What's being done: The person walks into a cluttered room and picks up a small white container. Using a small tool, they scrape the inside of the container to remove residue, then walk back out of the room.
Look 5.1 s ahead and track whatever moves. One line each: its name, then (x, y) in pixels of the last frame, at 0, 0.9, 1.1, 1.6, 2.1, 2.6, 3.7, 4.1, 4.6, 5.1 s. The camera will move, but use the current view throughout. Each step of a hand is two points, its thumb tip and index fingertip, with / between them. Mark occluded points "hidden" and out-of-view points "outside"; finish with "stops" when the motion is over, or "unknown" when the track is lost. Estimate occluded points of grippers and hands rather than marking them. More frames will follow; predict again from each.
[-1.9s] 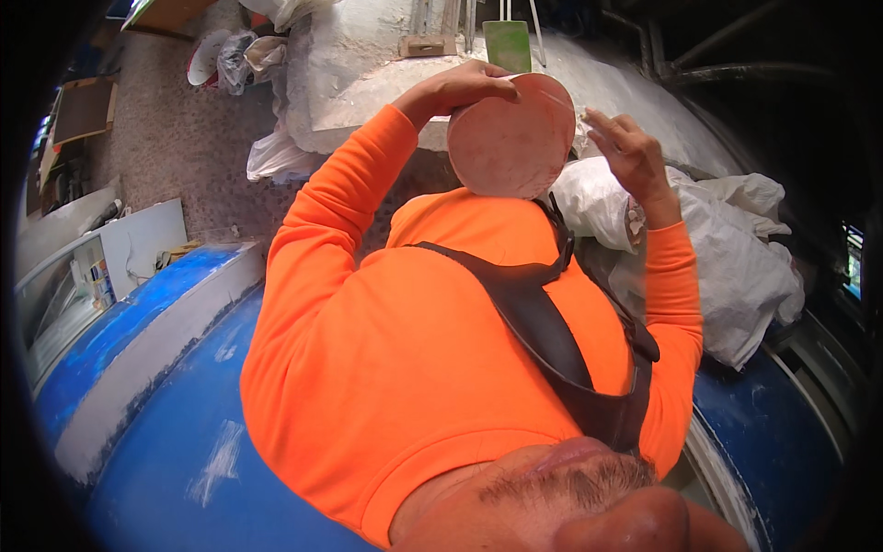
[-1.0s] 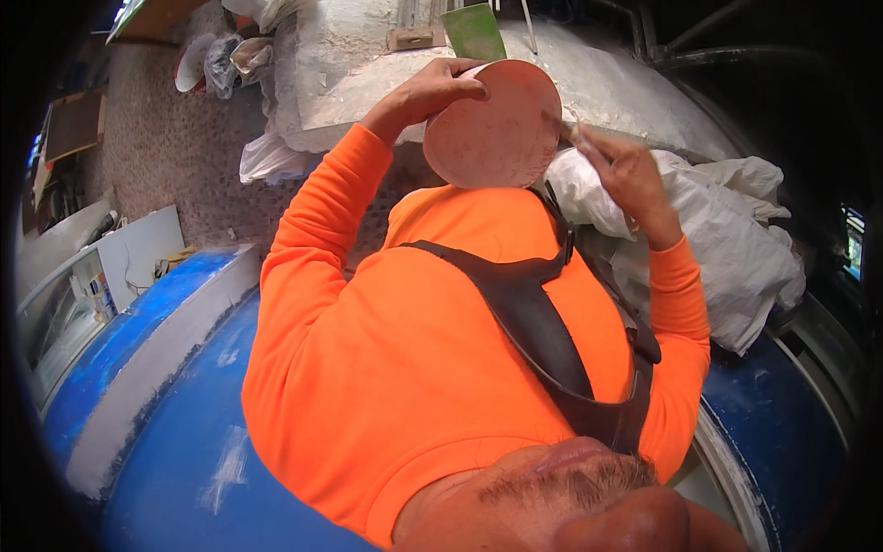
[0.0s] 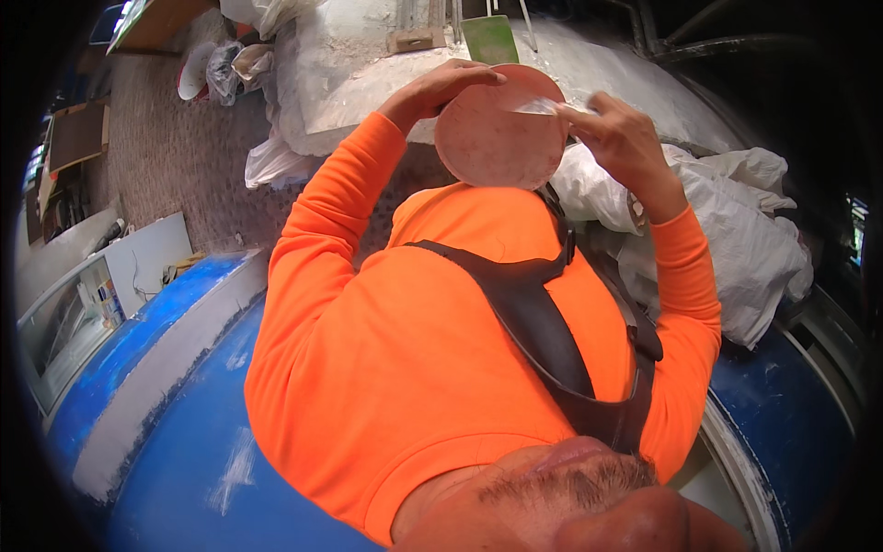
metal putty knife: (552, 108) (540, 117) (519, 116) (532, 111) (550, 113) (526, 110) (545, 109) (519, 108) (546, 106) (514, 129)
green plastic spreader card: (490, 40) (476, 39) (483, 41) (489, 39) (488, 41) (496, 43) (499, 41) (506, 43) (509, 42) (517, 41)
left hand: (498, 78)/(503, 84) (470, 66)/(479, 77) (469, 71)/(480, 80) (480, 66)/(491, 78) (479, 68)/(490, 80) (485, 67)/(497, 80) (487, 70)/(496, 81) (498, 72)/(504, 82) (497, 69)/(505, 79) (506, 70)/(515, 81)
right hand: (582, 128)/(565, 113) (559, 143)/(553, 123) (546, 145)/(537, 123) (564, 134)/(557, 116) (569, 129)/(560, 113) (561, 124)/(550, 112) (568, 122)/(558, 114) (555, 121)/(544, 115) (571, 117)/(562, 111) (552, 133)/(544, 131)

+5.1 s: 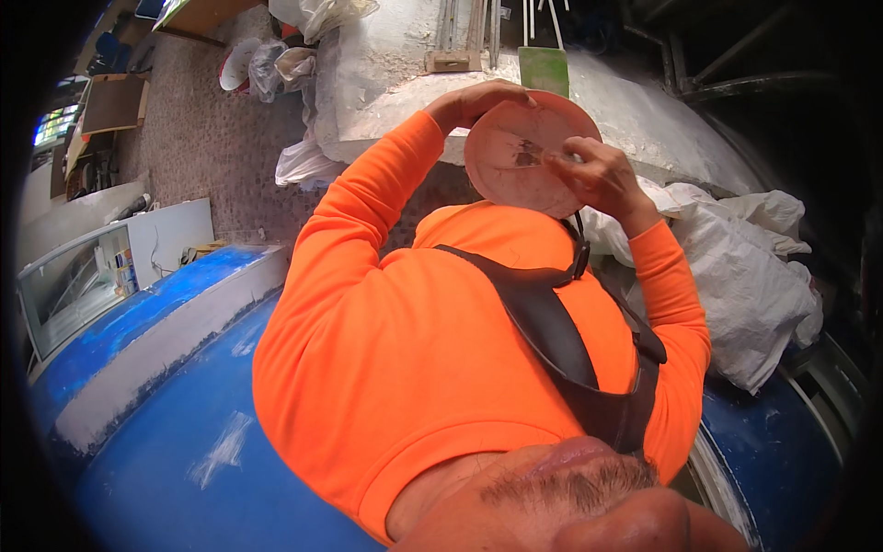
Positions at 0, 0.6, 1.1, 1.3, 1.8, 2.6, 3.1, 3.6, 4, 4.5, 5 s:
pink plastic bowl with white residue: (531, 152) (524, 147) (523, 150) (524, 150) (524, 146) (539, 97) (531, 89) (526, 83) (530, 90) (543, 82) (538, 122)
metal putty knife: (534, 155) (544, 147) (546, 147) (526, 147) (548, 133) (527, 99) (519, 93) (519, 89) (542, 82) (580, 84) (563, 113)
green plastic spreader card: (544, 70) (524, 67) (526, 65) (527, 68) (522, 63) (461, 52) (452, 52) (446, 52) (452, 64) (456, 69) (486, 71)
left hand: (531, 98)/(539, 109) (514, 95)/(522, 105) (513, 95)/(523, 104) (518, 95)/(526, 105) (515, 93)/(524, 102) (492, 94)/(498, 64) (487, 86)/(485, 59) (479, 90)/(473, 60) (487, 97)/(482, 70) (492, 87)/(503, 70) (497, 75)/(518, 85)
right hand: (570, 161)/(561, 158) (577, 165)/(568, 153) (569, 162)/(559, 154) (561, 160)/(552, 151) (567, 158)/(562, 146) (533, 127)/(535, 109) (521, 115)/(525, 100) (524, 104)/(528, 92) (544, 96)/(548, 88) (577, 123)/(587, 117) (582, 144)/(588, 124)

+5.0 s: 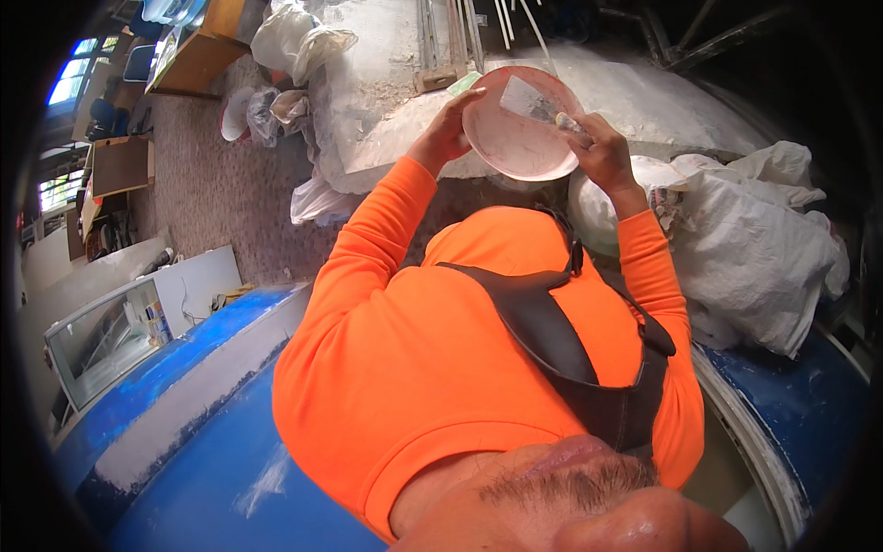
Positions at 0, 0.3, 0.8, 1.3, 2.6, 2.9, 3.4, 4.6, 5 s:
pink plastic bowl with white residue: (523, 123) (521, 116) (517, 110) (511, 98) (527, 98) (528, 97) (530, 98) (528, 94) (565, 103)
metal putty knife: (544, 109) (524, 141) (508, 121) (497, 117) (513, 110) (517, 103) (510, 109) (522, 84) (559, 131)
green plastic spreader card: (464, 84) (451, 94) (443, 94) (434, 94) (450, 88) (451, 88) (452, 95) (450, 86) (489, 81)
left hand: (474, 85)/(498, 91) (477, 99)/(491, 96) (475, 105)/(486, 101) (465, 109)/(472, 99) (484, 113)/(491, 100) (484, 116)/(492, 102) (488, 118)/(494, 108) (476, 93)/(489, 87) (503, 82)/(532, 95)
right hand: (569, 136)/(570, 115) (539, 164)/(535, 143) (520, 141)/(519, 128) (508, 136)/(508, 121) (523, 115)/(526, 112) (527, 111)/(530, 112) (520, 118)/(520, 106) (533, 109)/(548, 96) (559, 157)/(576, 147)

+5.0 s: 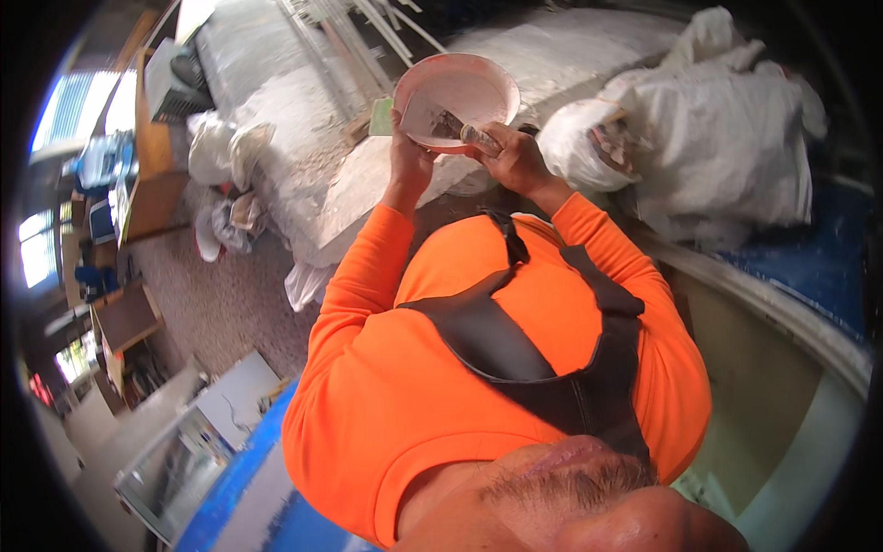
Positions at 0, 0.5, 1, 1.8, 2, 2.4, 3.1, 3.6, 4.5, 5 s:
pink plastic bowl with white residue: (455, 101) (638, 118) (697, 135) (535, 75) (501, 98) (482, 114) (466, 93) (454, 84) (460, 90) (443, 80)
metal putty knife: (459, 130) (679, 152) (684, 186) (572, 121) (533, 149) (511, 121) (460, 86) (452, 76) (461, 88) (456, 94)
green plastic spreader card: (382, 117) (430, 99) (381, 123) (427, 79) (423, 59) (407, 83) (386, 94) (375, 92) (380, 93) (361, 108)
left hand: (392, 112)/(428, 107) (415, 98)/(441, 107) (368, 121)/(393, 128) (407, 61)/(456, 83) (405, 56)/(463, 78) (436, 114)/(447, 103) (430, 116)/(430, 99) (428, 123)/(425, 102) (426, 117)/(427, 101) (411, 114)/(410, 99)
right hand: (472, 154)/(483, 136) (649, 144)/(642, 146) (705, 179)/(699, 174) (551, 144)/(563, 132) (536, 164)/(540, 147) (533, 146)/(528, 109) (463, 111)/(463, 93) (456, 100)/(459, 96) (463, 107)/(463, 94) (458, 119)/(470, 90)

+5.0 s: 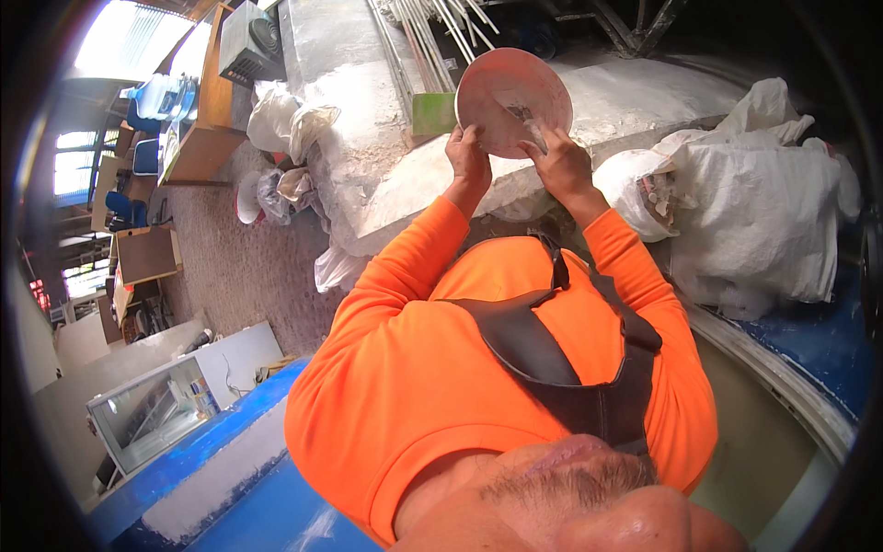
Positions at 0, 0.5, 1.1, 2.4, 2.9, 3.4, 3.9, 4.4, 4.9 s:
pink plastic bowl with white residue: (513, 103) (513, 122) (524, 122) (507, 106) (537, 115) (707, 177) (720, 170) (532, 109) (525, 68)
metal putty knife: (524, 119) (513, 140) (515, 126) (506, 122) (546, 133) (684, 236) (709, 228) (603, 84) hidden
green plastic spreader card: (433, 113) (440, 106) (449, 108) (432, 104) (464, 112) (556, 96) (491, 135) (448, 142) (389, 306)
left hand: (478, 128)/(479, 115) (437, 110)/(483, 111) (476, 126)/(486, 118) (479, 125)/(478, 112) (494, 102)/(501, 102) (564, 110)/(561, 111) (499, 145)/(496, 145) (449, 135)/(457, 150) (382, 296)/(395, 305)
right hand: (522, 143)/(537, 118) (544, 165)/(542, 141) (525, 157)/(519, 133) (520, 139)/(520, 126) (554, 160)/(564, 141) (705, 224)/(692, 217) (727, 215)/(718, 209) (582, 122)/(580, 125) (566, 92)/(557, 93)

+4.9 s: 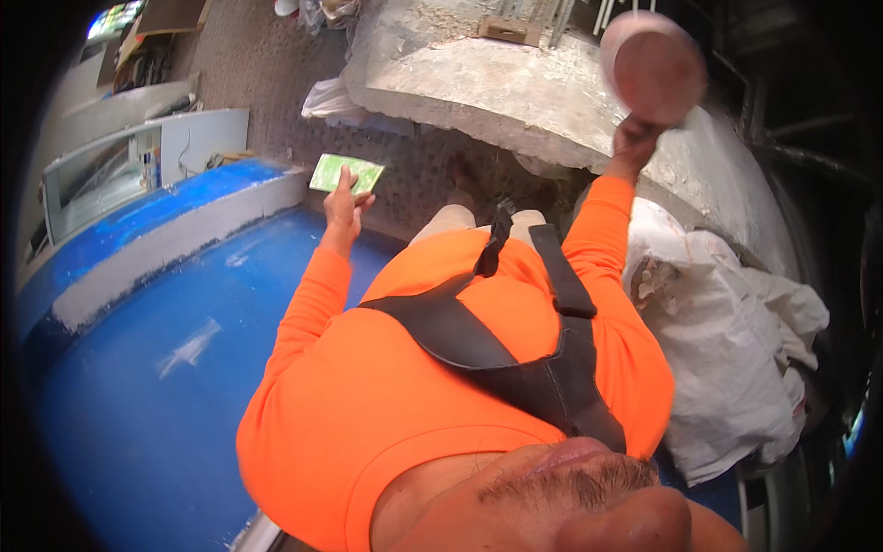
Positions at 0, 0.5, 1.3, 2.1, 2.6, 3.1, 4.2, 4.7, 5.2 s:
pink plastic bowl with white residue: (653, 68) (634, 81) (308, 79) (209, 111) (209, 81) (219, 43) outside outside outside
metal putty knife: hidden hidden (317, 108) (218, 115) (239, 48) (236, 30) outside outside (319, 2)
green plastic spreader card: (346, 175) (338, 219) (266, 185) (200, 142) (193, 104) (202, 53) (203, 65) (203, 68) (207, 57)
left hand: (343, 165)/(354, 175) (332, 206)/(347, 215) (264, 181)/(283, 180) (205, 134)/(217, 129) (197, 99)/(208, 96) (201, 54)/(213, 57) (203, 63)/(204, 71) (204, 68)/(206, 71) (204, 61)/(209, 60)
right hand: (668, 122)/(659, 115) (644, 129)/(635, 127) (333, 104)/(331, 98) (226, 109)/(216, 101) (232, 61)/(240, 62) (228, 40)/(233, 43) outside/(327, 6) outside/(326, 3) (308, 5)/(315, 7)

